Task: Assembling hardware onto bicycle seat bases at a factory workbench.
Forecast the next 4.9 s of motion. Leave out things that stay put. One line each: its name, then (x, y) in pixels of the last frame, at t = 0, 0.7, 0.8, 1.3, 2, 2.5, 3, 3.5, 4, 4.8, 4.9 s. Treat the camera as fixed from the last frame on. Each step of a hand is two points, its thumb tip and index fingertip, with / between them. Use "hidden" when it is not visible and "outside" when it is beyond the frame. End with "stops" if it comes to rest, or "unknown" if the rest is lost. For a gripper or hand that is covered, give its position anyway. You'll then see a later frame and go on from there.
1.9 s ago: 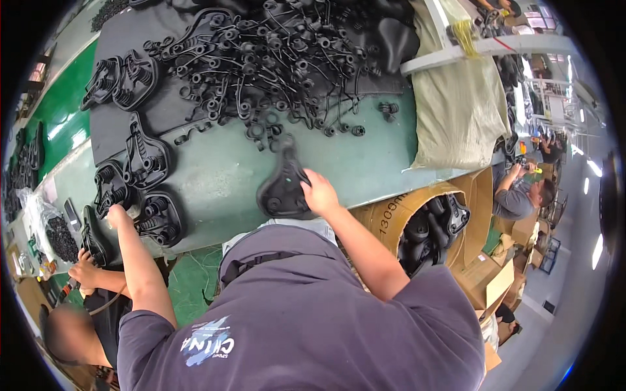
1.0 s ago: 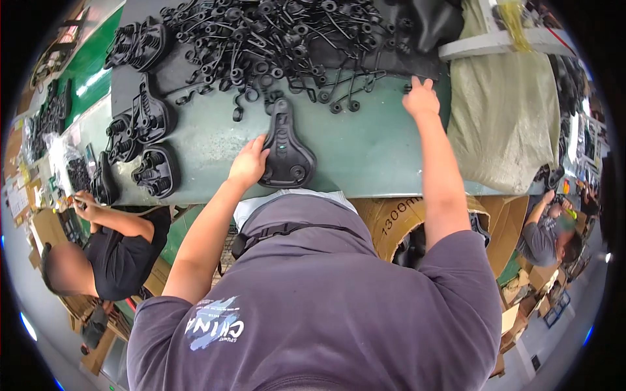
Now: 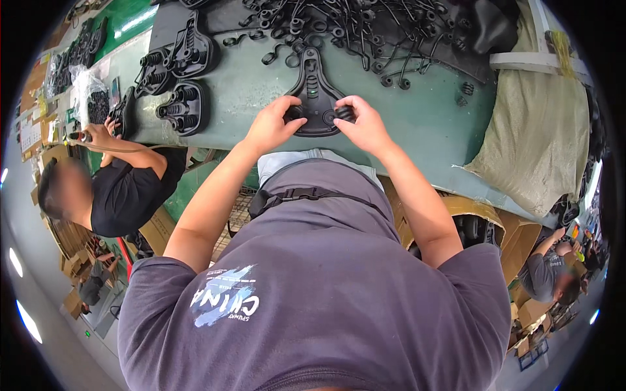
black coil spring: (343, 113) (332, 120) stops
black double-ring bracket: hidden hidden (295, 59) (276, 79) (266, 94) (266, 95) (261, 93) stops
black wire seat rail: hidden hidden hidden (368, 39) outside outside outside outside outside outside (422, 19)
left hand: (301, 120)/(298, 100) (295, 111)/(293, 92) (290, 89)/(284, 71) (278, 88)/(271, 79) (266, 113)/(253, 99) (263, 111)/(251, 100) stops
right hand: (335, 123)/(332, 107) (328, 121)/(334, 112) (339, 95)/(346, 87) (365, 51)/(367, 57) outside/(364, 3) outside outside outside unknown

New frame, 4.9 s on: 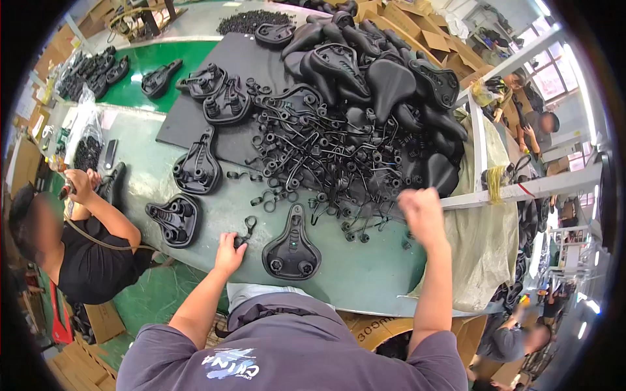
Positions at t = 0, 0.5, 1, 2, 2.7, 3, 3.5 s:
black bicycle seat base: (291, 249) (291, 249) (291, 249) (296, 249) (291, 245) (295, 237) (294, 239)
black double-ring bracket: (246, 231) (262, 244) (281, 258) (287, 264) hidden hidden hidden
black wire seat rail: (393, 198) (333, 257) (332, 260) (322, 244) (293, 239) (295, 231) (295, 233)
left hand: (243, 247)/(234, 235) (275, 270)/(282, 255) (274, 270)/(282, 256) (276, 271)/(282, 255) (285, 247)/(269, 228) (290, 233)/(280, 229) (276, 237)/(270, 237)
right hand: (403, 206)/(403, 203) (330, 269)/(337, 257) (326, 271)/(347, 252) (329, 231)/(316, 240) (285, 245)/(304, 223) (286, 241)/(304, 222) (316, 241)/(320, 237)

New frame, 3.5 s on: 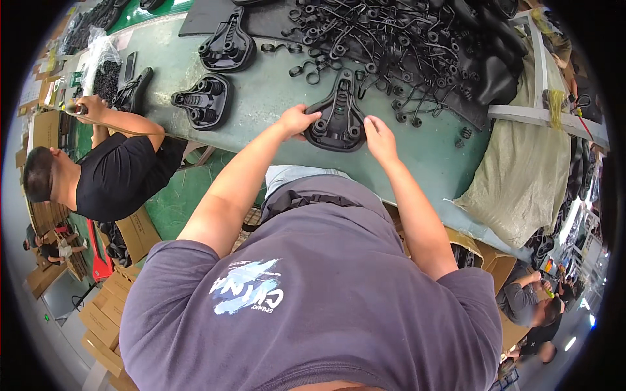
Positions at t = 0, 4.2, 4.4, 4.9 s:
black bicycle seat base: (338, 117) (227, 123) stops
right hand: (364, 119)/(367, 117) outside outside (497, 113)/(507, 106)

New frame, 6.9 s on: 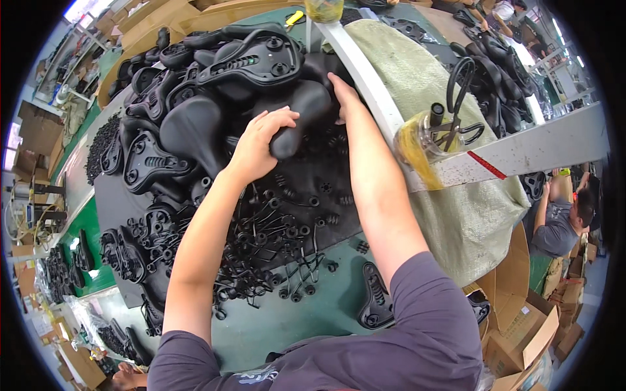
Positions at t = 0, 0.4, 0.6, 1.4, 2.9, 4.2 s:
black bicycle seat base: (301, 113) (247, 291) (253, 345) (240, 338) (230, 343) (230, 343)
black bicycle seat base: hidden hidden (329, 107) (285, 324) (284, 330) (284, 330)
black bicycle seat base: (321, 70) (331, 71) (349, 69) (328, 351) (336, 326) (336, 326)
left hand: (286, 144)/(300, 122) (238, 317)/(203, 267) (225, 356)/(217, 312) (225, 321)/(216, 310) (260, 328)/(250, 317) (238, 356)/(230, 344)
right hand: (334, 75)/(341, 88) (318, 72)/(327, 93) (319, 82)/(323, 95) (308, 361)/(319, 339) (351, 267)/(357, 255) (251, 361)/(242, 346)

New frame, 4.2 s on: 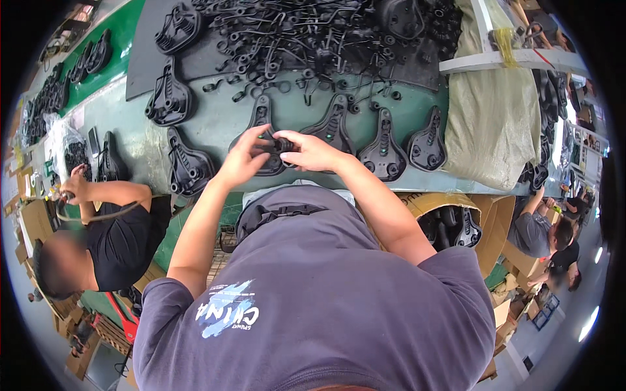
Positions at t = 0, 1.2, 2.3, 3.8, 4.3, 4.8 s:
black coil spring: (274, 146) (243, 166) (249, 154) stops
black coil spring: (288, 149) (272, 163) (277, 142) stops
black double-ring bracket: hidden hidden (220, 88) (232, 148) (218, 141) (214, 134)
black wire seat rail: hidden hidden (275, 46) (342, 62) (336, 98) (341, 95)
left hand: (262, 154)/(264, 130) (244, 175)/(240, 162) (233, 103)/(228, 94) (236, 162)/(232, 157) (222, 161)/(207, 155) (219, 151)/(209, 144)
right hand: (283, 158)/(276, 139) (268, 172)/(269, 165) (266, 45)/(280, 44) (345, 49)/(353, 53) (329, 85)/(340, 86) (339, 84)/(356, 88)

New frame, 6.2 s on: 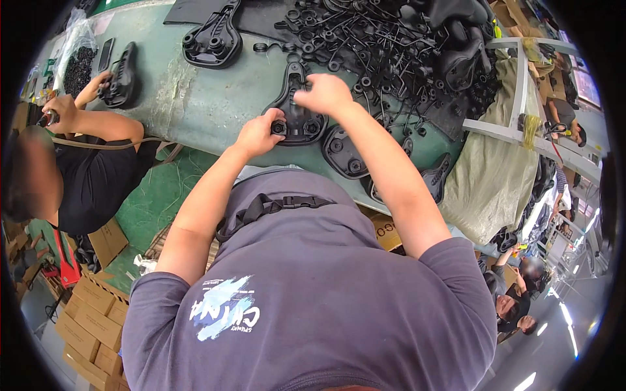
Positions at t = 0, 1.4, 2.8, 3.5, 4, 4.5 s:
black bicycle seat base: (294, 109) (296, 91) (266, 132) (174, 90) stops
black bicycle seat base: (346, 152) (346, 152) (351, 144) (292, 136) (291, 127) (310, 123)
black wire seat rail: (298, 96) (294, 84) hidden hidden hidden hidden
left hand: (280, 137)/(280, 116) (291, 100)/(280, 94) (241, 132)/(236, 135) (287, 119)/(276, 106) (287, 108)/(281, 95) (306, 104)/(302, 88)
right hand: (302, 93)/(311, 89) (286, 104)/(302, 81) (361, 160)/(376, 154) (376, 123)/(377, 120) (444, 101)/(457, 98) (415, 126)/(424, 119)

